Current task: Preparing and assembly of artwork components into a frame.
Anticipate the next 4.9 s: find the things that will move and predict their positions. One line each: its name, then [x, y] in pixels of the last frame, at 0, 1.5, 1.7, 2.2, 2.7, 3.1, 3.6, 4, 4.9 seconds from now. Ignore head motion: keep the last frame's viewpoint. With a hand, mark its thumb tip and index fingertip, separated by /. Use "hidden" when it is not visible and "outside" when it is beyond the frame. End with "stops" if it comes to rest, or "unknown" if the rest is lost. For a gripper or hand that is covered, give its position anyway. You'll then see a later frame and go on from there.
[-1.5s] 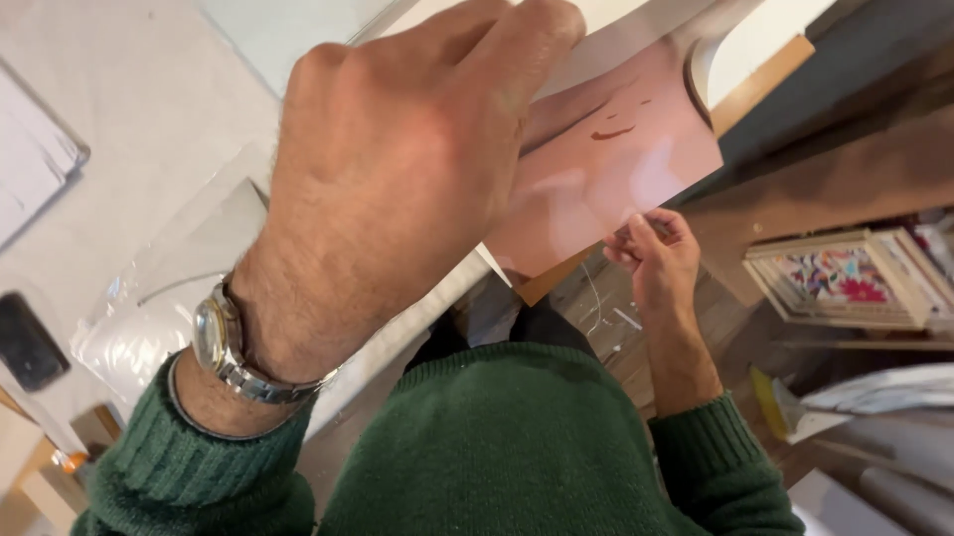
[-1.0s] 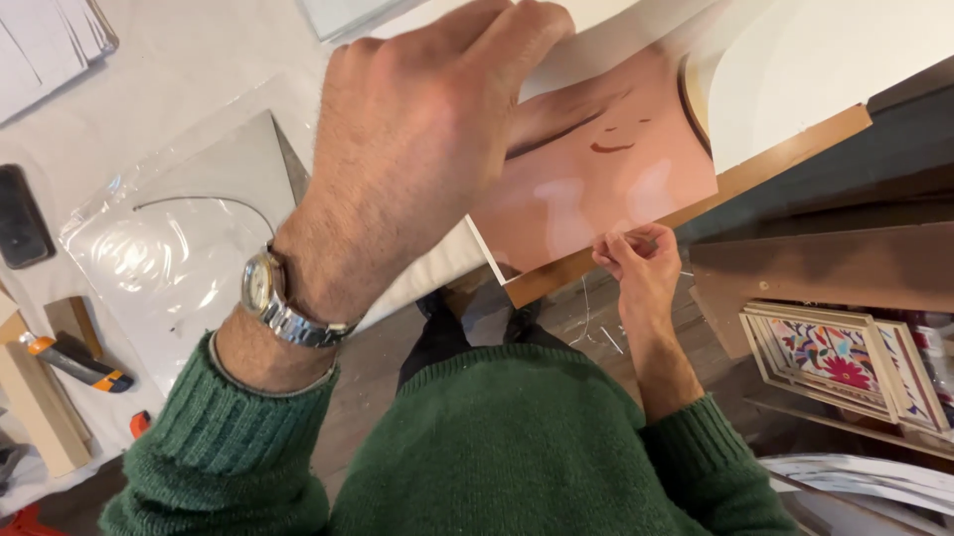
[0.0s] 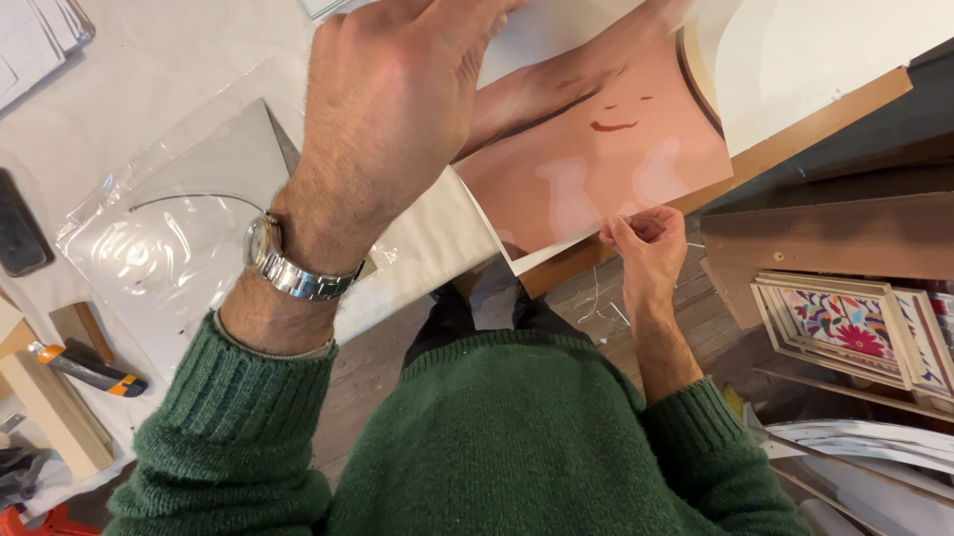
glossy photo print of a hand and pink smiley face: [589, 119] [593, 114] [600, 109] [573, 81] [539, 93] [532, 96] [522, 99] stops
left hand: [485, 28]/outside outside outside outside outside outside outside stops
right hand: [616, 218]/[640, 213] [655, 226]/[670, 216] [657, 231]/[665, 230] [629, 231]/[642, 221] [604, 241]/[616, 240] [590, 230]/[597, 238] [582, 231]/[593, 240] [587, 236]/[594, 244] [585, 227]/[599, 234]

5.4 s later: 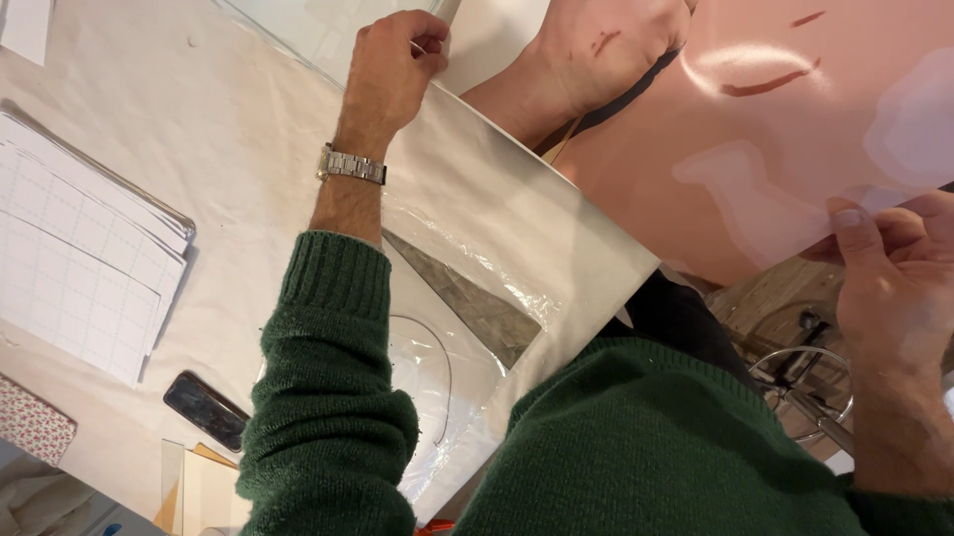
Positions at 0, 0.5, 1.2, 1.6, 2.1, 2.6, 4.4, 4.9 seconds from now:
left hand: [438, 59]/[441, 37] [439, 60]/[444, 38] [445, 61]/[450, 42] [445, 60]/[451, 43] [445, 59]/[451, 41] [446, 61]/[455, 42] [445, 69]/[454, 43] [434, 69]/[438, 56]
right hand: [844, 211]/[862, 210] [842, 212]/[858, 212] [826, 198]/[846, 199] [821, 201]/[843, 202] [817, 199]/[834, 195] [820, 196]/[840, 195] [886, 203]/[865, 189] unknown

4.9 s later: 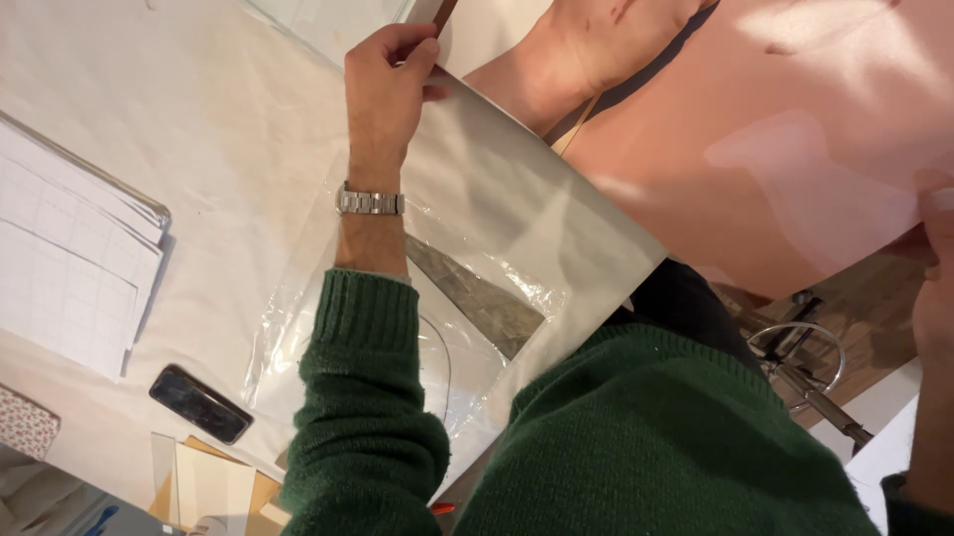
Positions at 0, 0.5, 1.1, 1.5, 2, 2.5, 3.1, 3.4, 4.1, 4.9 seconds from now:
glossy photo print of a hand and pink smiley face: [723, 82] [731, 79] [728, 52] [733, 45] [734, 46] [727, 49] [736, 52] [730, 44] [720, 44] [731, 34]
left hand: [428, 41]/[432, 26] [433, 59]/[438, 33] [435, 59]/[444, 37] outside [425, 44]/[435, 18] [431, 74]/[440, 49] stops

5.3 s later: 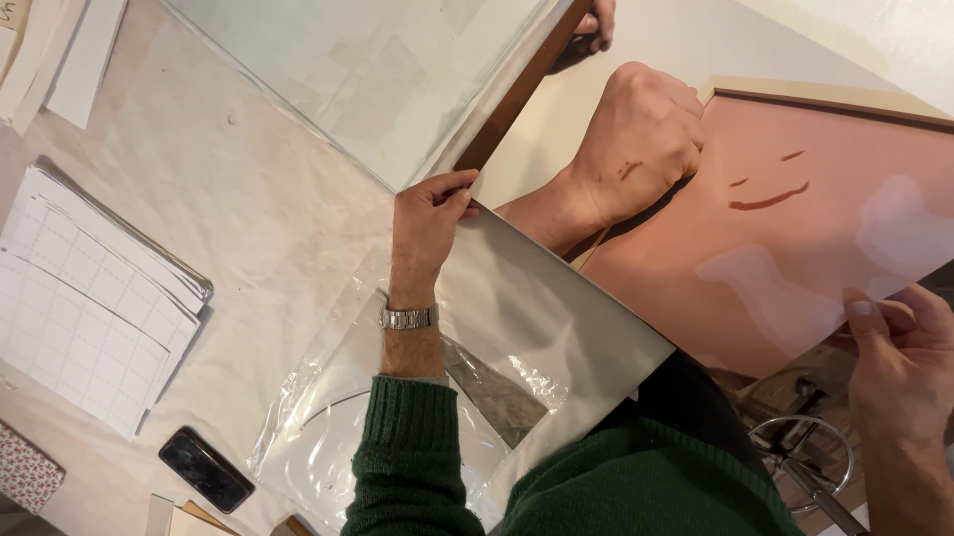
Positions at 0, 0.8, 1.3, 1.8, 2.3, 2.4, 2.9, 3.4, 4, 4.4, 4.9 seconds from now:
right hand: [857, 296]/[865, 287] [856, 294]/[858, 277] [855, 286]/[855, 270] [860, 297]/[856, 286] [864, 303]/[858, 302] [876, 325]/[865, 332] [882, 323]/[866, 335] [871, 296]/[856, 292] [861, 292]/[856, 282] stops

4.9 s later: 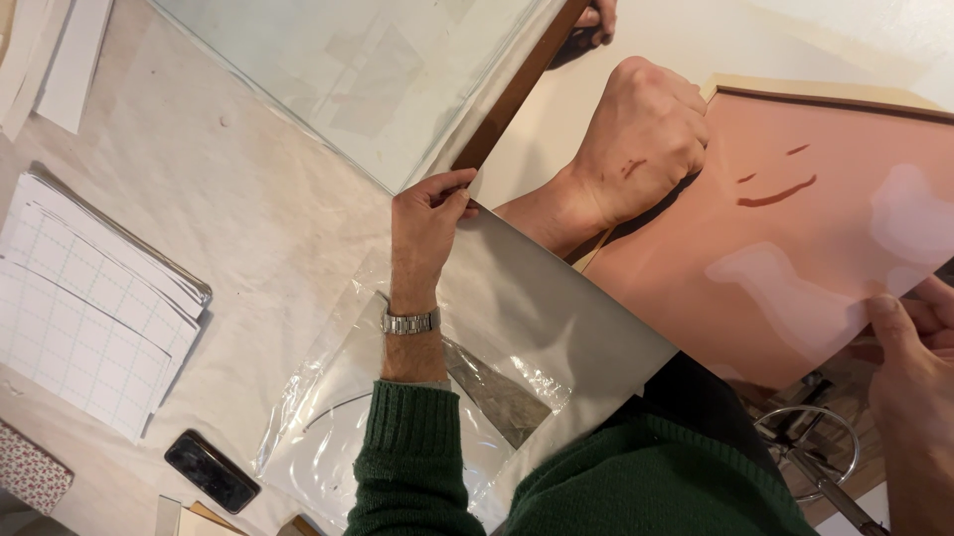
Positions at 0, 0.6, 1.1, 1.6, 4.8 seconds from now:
glossy photo print of a hand and pink smiley face: [713, 182] [717, 183] [718, 183] [719, 186] [733, 194]
left hand: [465, 190]/[472, 172] [465, 189]/[472, 172] [459, 160]/[471, 136] [588, 18]/[597, 41] [510, 196]/[506, 194]
right hand: [874, 293]/[872, 280] [900, 306]/[892, 296] [902, 305]/[904, 272] [892, 299]/[883, 276] [951, 263]/[923, 278]

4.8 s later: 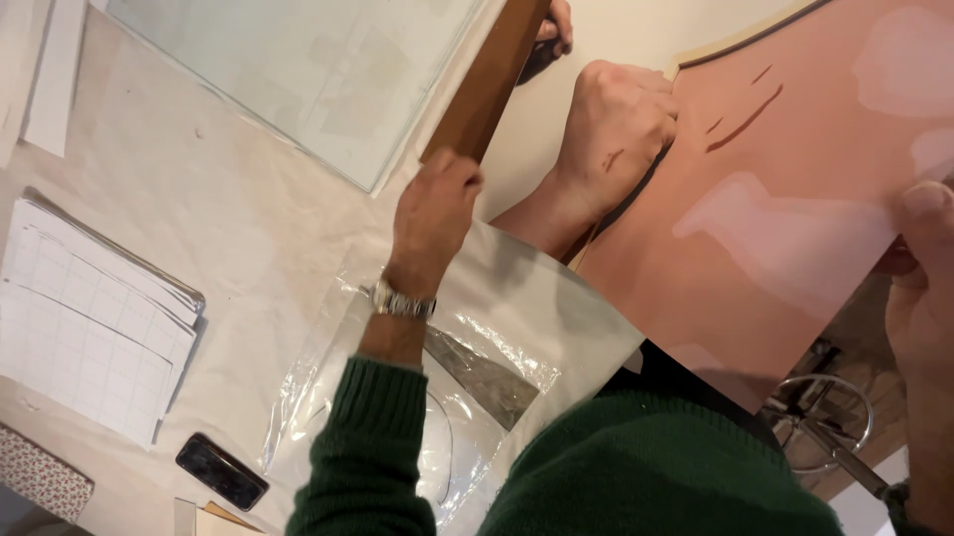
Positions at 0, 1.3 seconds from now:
glossy photo print of a hand and pink smiley face: [693, 164] [807, 159]
left hand: [479, 184]/[475, 182] [810, 213]/[804, 182]
right hand: [914, 215]/[888, 233] [862, 408]/[841, 391]

